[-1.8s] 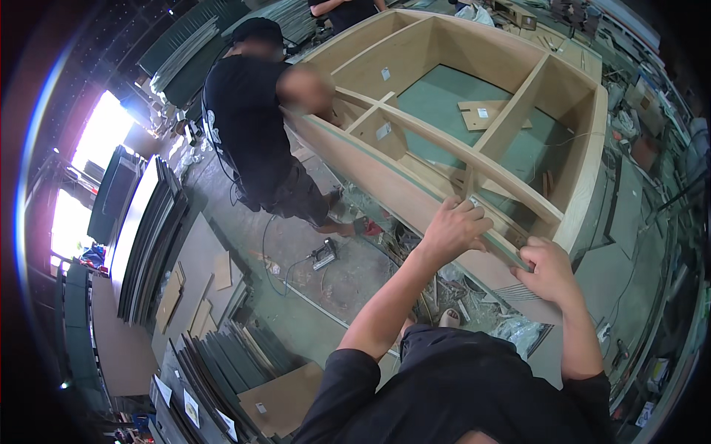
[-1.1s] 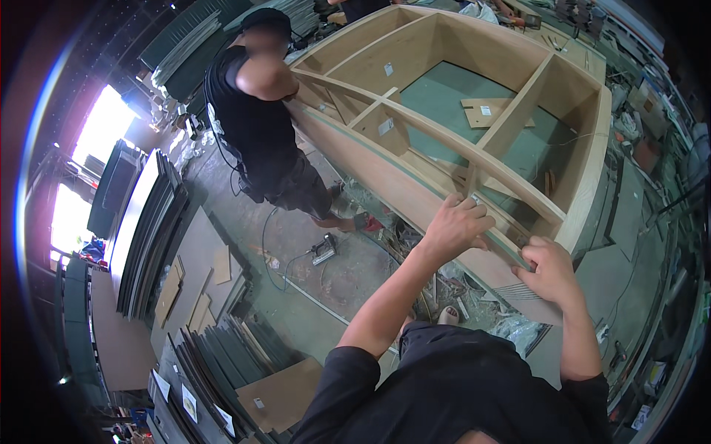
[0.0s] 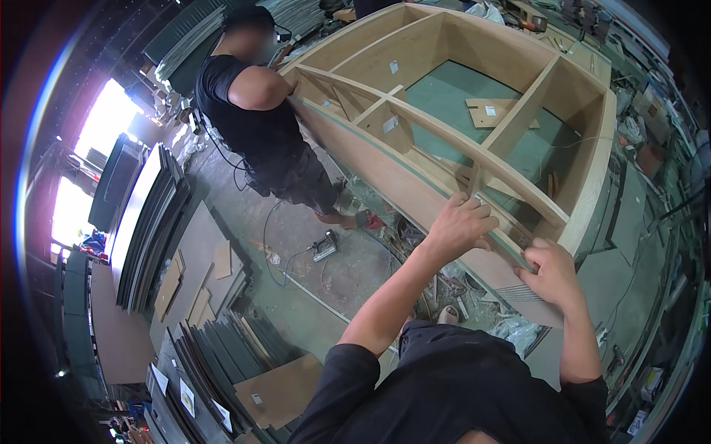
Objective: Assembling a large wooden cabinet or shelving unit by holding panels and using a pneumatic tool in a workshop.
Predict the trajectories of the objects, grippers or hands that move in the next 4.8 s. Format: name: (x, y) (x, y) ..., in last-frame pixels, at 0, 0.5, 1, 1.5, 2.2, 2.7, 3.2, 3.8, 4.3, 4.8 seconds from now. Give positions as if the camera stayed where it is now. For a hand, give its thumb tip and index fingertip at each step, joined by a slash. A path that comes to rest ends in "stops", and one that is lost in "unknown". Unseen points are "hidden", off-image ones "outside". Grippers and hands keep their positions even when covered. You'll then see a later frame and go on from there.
long wooden panel with green edge: (397, 186) (396, 179) (409, 174) (405, 176) (399, 174) (397, 176) stops
left hand: (486, 248)/(491, 225) (484, 250)/(491, 228) (476, 251)/(488, 230) (469, 253)/(486, 234) (474, 251)/(488, 238) (476, 251)/(490, 240) (477, 254)/(491, 239) (479, 252)/(493, 236) (484, 249)/(494, 233) (485, 252)/(496, 230)
right hand: (518, 276)/(539, 271) (517, 277)/(538, 272) (513, 281)/(523, 278) (512, 285)/(520, 282) (517, 290)/(522, 281) (522, 283)/(522, 274) (521, 282)/(527, 279) (522, 283)/(527, 279) (518, 287)/(529, 280) (519, 282)/(533, 277)

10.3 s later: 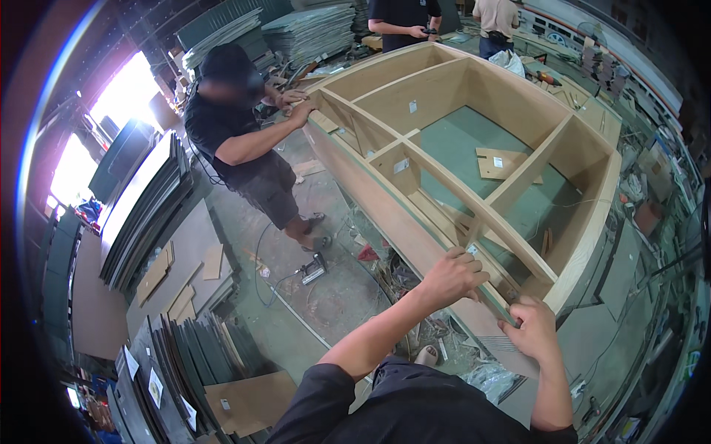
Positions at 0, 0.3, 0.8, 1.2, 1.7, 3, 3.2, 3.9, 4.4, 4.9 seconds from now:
long wooden panel with green edge: (400, 224) (396, 226) (396, 230) (397, 228) (384, 212) stops
left hand: (473, 300)/(481, 278) (475, 301)/(481, 278) (478, 301)/(485, 278) (435, 223)/(423, 194) (358, 137)/(336, 136) (354, 151)/(328, 132) stops
right hand: (500, 327)/(521, 325) (502, 327)/(521, 326) (504, 326)/(525, 325) (504, 329)/(525, 328) (518, 332)/(525, 325) (514, 323)/(520, 326) (514, 320)/(519, 328) (515, 320)/(518, 328) (515, 322)/(521, 331) (512, 332)/(523, 331)

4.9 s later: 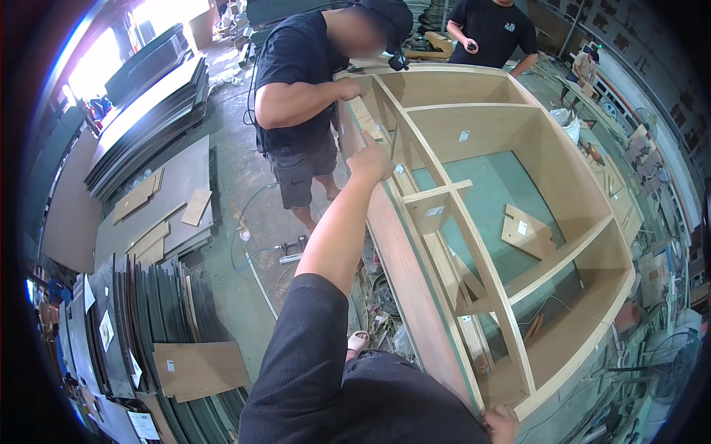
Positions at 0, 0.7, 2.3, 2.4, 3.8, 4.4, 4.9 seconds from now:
long wooden panel with green edge: (405, 262) (406, 264) (407, 271) (409, 271) (415, 278) (412, 264) (412, 266)
left hand: (385, 165)/(359, 131) (409, 175)/(385, 146) (399, 259)/(417, 241) (398, 257)/(417, 241) (397, 265)/(407, 240) (395, 264)/(411, 240) (399, 251)/(416, 240)
right hand: (474, 419)/(484, 420) (482, 418)/(489, 423) (463, 424)/(479, 425) (463, 424)/(479, 425) (458, 428)/(471, 429) (459, 425)/(473, 425) (472, 421)/(480, 419)

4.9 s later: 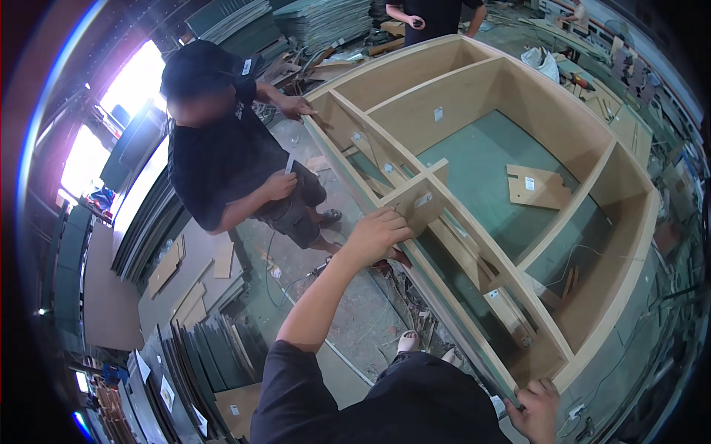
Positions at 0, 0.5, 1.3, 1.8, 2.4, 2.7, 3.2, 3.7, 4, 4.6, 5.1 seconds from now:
left hand: (397, 250)/(409, 235) (428, 296)/(445, 259) (479, 357)/(479, 333) (480, 356)/(481, 334) (478, 357)/(481, 335) (479, 355)/(479, 333) (479, 355)/(484, 332) (475, 358)/(482, 335) (473, 353)/(479, 331) (471, 354)/(481, 332) (479, 356)/(485, 334)
right hand: (511, 401)/(519, 399) (510, 400)/(522, 400) (511, 403)/(531, 406) (512, 403)/(528, 401) (513, 403)/(531, 405) (511, 401)/(529, 405) (509, 403)/(527, 404) (503, 401)/(520, 400) (498, 394)/(512, 392) (486, 381)/(505, 382) (493, 387)/(515, 388)

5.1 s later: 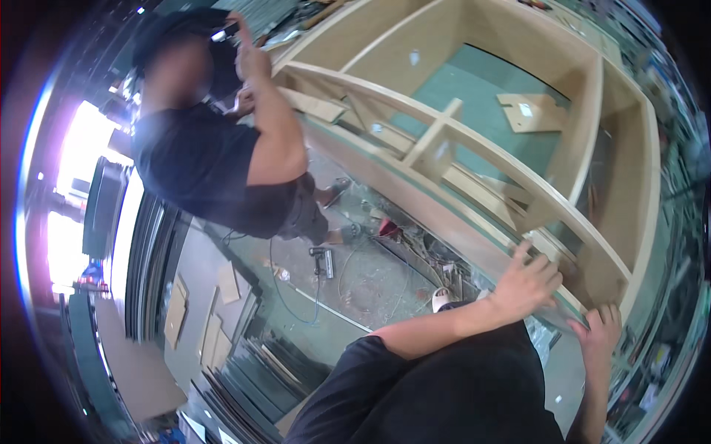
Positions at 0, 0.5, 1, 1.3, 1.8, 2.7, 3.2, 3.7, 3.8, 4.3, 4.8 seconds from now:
left hand: (548, 301)/(549, 277) (490, 255)/(492, 216) (483, 253)/(473, 221) stops
right hand: (567, 326)/(587, 319) (568, 321)/(590, 318) (567, 322)/(589, 319) (569, 325)/(593, 323) (581, 335)/(597, 328) stops

